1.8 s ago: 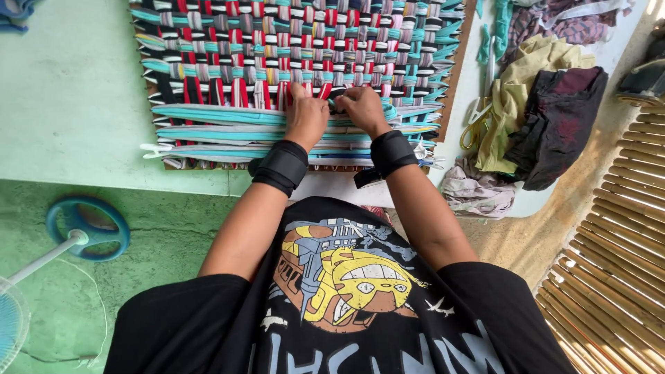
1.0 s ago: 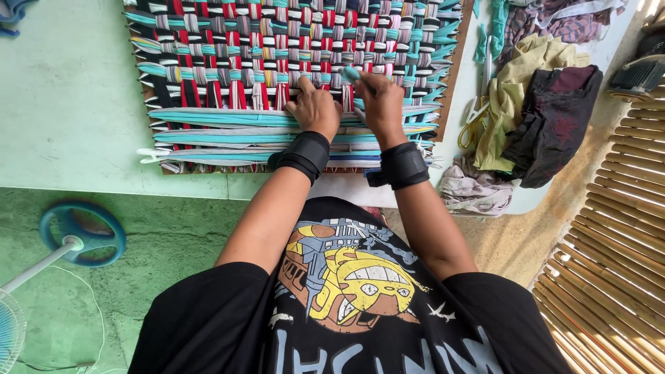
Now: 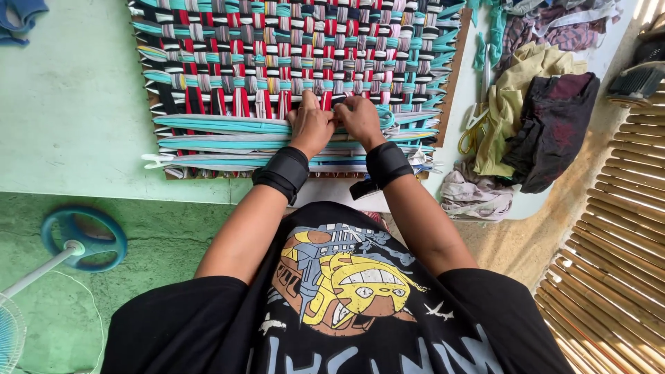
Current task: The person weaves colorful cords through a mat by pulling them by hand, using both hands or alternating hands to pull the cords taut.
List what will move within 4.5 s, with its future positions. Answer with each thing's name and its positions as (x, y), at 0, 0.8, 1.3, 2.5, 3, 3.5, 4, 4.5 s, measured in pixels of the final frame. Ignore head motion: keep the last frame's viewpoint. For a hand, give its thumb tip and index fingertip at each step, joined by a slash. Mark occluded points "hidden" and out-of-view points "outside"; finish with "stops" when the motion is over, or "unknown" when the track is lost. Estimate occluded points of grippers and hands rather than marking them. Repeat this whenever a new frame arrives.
teal and gray fabric cord bundle: (380, 114) (382, 113) (328, 105) (289, 96) (303, 96) (306, 103) (321, 98) (308, 97)
left hand: (334, 124)/(335, 120) (330, 112)/(328, 111) (301, 86)/(305, 96) (251, 83)/(250, 76) (316, 113)/(307, 110) (301, 108)/(294, 97) (328, 94)/(317, 90) (344, 104)/(333, 89)
right hand: (341, 106)/(343, 113) (342, 111)/(343, 111) (356, 108)/(365, 97) (358, 101)/(366, 100) (358, 99)/(363, 99) (359, 107)/(364, 102) (343, 117)/(343, 112) (340, 114)/(348, 116)

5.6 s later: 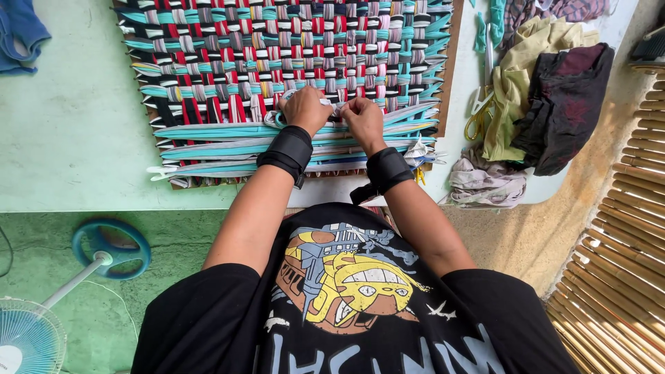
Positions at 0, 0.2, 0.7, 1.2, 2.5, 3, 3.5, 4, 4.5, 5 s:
teal and gray fabric cord bundle: (296, 104) (296, 105) (299, 105) (305, 103) (250, 107) (199, 98) (382, 63) (385, 83) (338, 96) (337, 96)
left hand: (328, 109)/(321, 102) (331, 111)/(319, 107) (322, 108)/(314, 102) (307, 103)/(296, 99) (164, 110)/(159, 111) (160, 90)/(161, 92) (323, 100)/(327, 95) (333, 97)/(312, 90) (313, 103)/(310, 101) (322, 114)/(322, 110)
right hand: (344, 107)/(345, 110) (346, 108)/(346, 114) (342, 115)/(354, 109) (345, 110)/(353, 102) (350, 108)/(357, 102) (201, 93)/(200, 90) (388, 44)/(391, 59) (391, 73)/(387, 61) (326, 103)/(329, 104) (326, 92)/(330, 97)

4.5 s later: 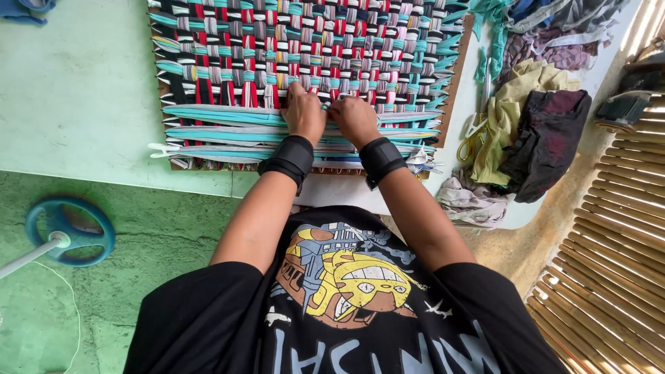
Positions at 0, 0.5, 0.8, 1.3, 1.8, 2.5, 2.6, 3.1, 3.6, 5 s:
teal and gray fabric cord bundle: (343, 107) (340, 107) (341, 109) (338, 108) (332, 108) (271, 94) (262, 94) (265, 87) (292, 83) (310, 97)
left hand: (317, 109)/(315, 107) (325, 121)/(325, 117) (325, 112)/(319, 113) (325, 109)/(321, 103) (330, 112)/(324, 108) (208, 72)/(206, 73) (190, 68)/(184, 73) (206, 57)/(202, 48) (320, 101)/(321, 97) (339, 103)/(328, 94)
right hand: (331, 111)/(333, 113) (331, 101)/(333, 107) (331, 104)/(334, 112) (336, 107)/(336, 108) (337, 107)/(336, 109) (356, 96)/(356, 98) (355, 97)/(356, 99) (336, 112)/(354, 102) (342, 114)/(344, 112) (355, 107)/(363, 109)

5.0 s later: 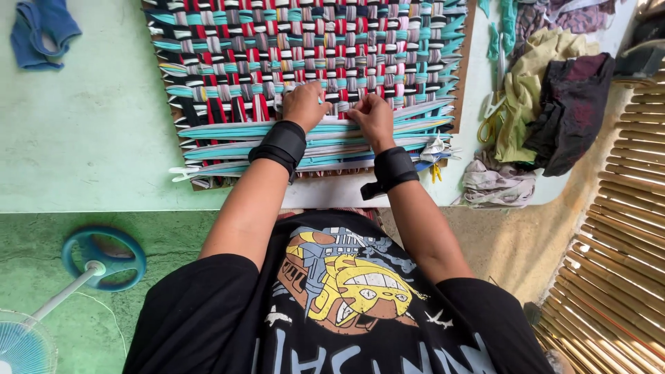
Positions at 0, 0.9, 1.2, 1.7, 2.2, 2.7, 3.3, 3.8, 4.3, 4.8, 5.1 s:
teal and gray fabric cord bundle: (301, 103) (305, 105) (306, 104) (262, 113) (252, 110) (260, 107) (252, 110) (340, 81) (367, 97) (334, 103) (332, 102)
left hand: (331, 105)/(318, 97) (317, 106)/(303, 102) (308, 102)/(296, 100) (195, 122)/(188, 113) (168, 108)/(168, 108) (190, 108)/(185, 120) (207, 110)/(199, 115) (312, 113)/(316, 103) (329, 104)/(310, 96) (311, 109)/(304, 107) (317, 111)/(309, 110)
right hand: (347, 107)/(355, 108) (344, 115)/(348, 96) (356, 110)/(366, 95) (347, 118)/(368, 96) (347, 119)/(374, 92) (340, 112)/(348, 84) (232, 110)/(238, 108) (344, 73)/(342, 78) (385, 88)/(381, 81) (321, 105)/(321, 102) (325, 103)/(330, 107)

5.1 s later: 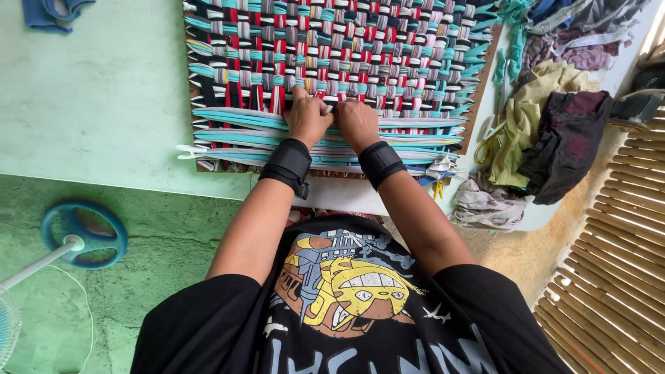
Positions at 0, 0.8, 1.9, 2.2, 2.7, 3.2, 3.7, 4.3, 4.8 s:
teal and gray fabric cord bundle: (343, 109) (333, 110) (277, 96) (306, 99) (301, 86) (302, 87) (303, 87) (272, 94) (265, 100)
left hand: (327, 116)/(320, 114) (327, 116)/(321, 118) (236, 71)/(222, 62) (310, 91)/(303, 85) (332, 105)/(322, 102) (327, 102)/(320, 101) (327, 105)/(322, 105) (221, 76)/(229, 52) (208, 88)/(204, 96)
right hand: (336, 110)/(340, 114) (336, 109)/(336, 113) (331, 115)/(342, 107) (329, 123)/(336, 121) (327, 116)/(337, 118) (333, 116)/(336, 115) (337, 114)/(340, 118) (342, 122)/(356, 115) (334, 124)/(356, 116)

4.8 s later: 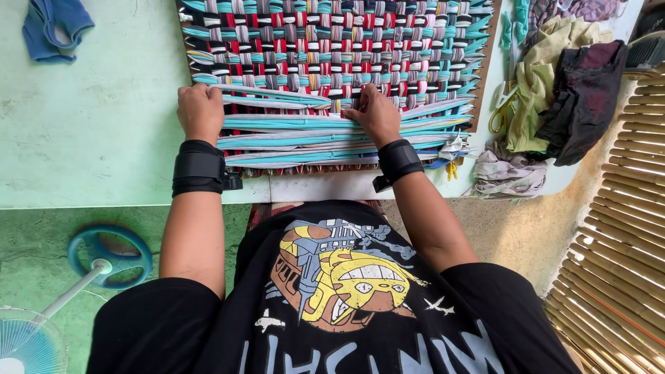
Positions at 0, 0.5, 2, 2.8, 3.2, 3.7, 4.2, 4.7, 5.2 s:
teal and gray fabric cord bundle: (272, 98) (262, 98) (389, 96) (337, 107) (332, 108) (324, 109) (294, 95) (273, 101) (264, 100)
left hand: (216, 91)/(212, 101) (183, 87)/(192, 98) (314, 107)/(304, 106) (321, 115)/(311, 106) (321, 123)/(321, 119) (320, 113)/(314, 113) (273, 79)/(277, 81) (229, 89)/(228, 89) (214, 86)/(220, 91)
right hand: (344, 114)/(365, 103) (349, 114)/(368, 101) (402, 73)/(396, 84) (329, 111)/(332, 114) (330, 103)/(330, 111) (328, 107)/(328, 115) (338, 98)/(337, 99) (328, 114)/(337, 105) (330, 112)/(335, 103)

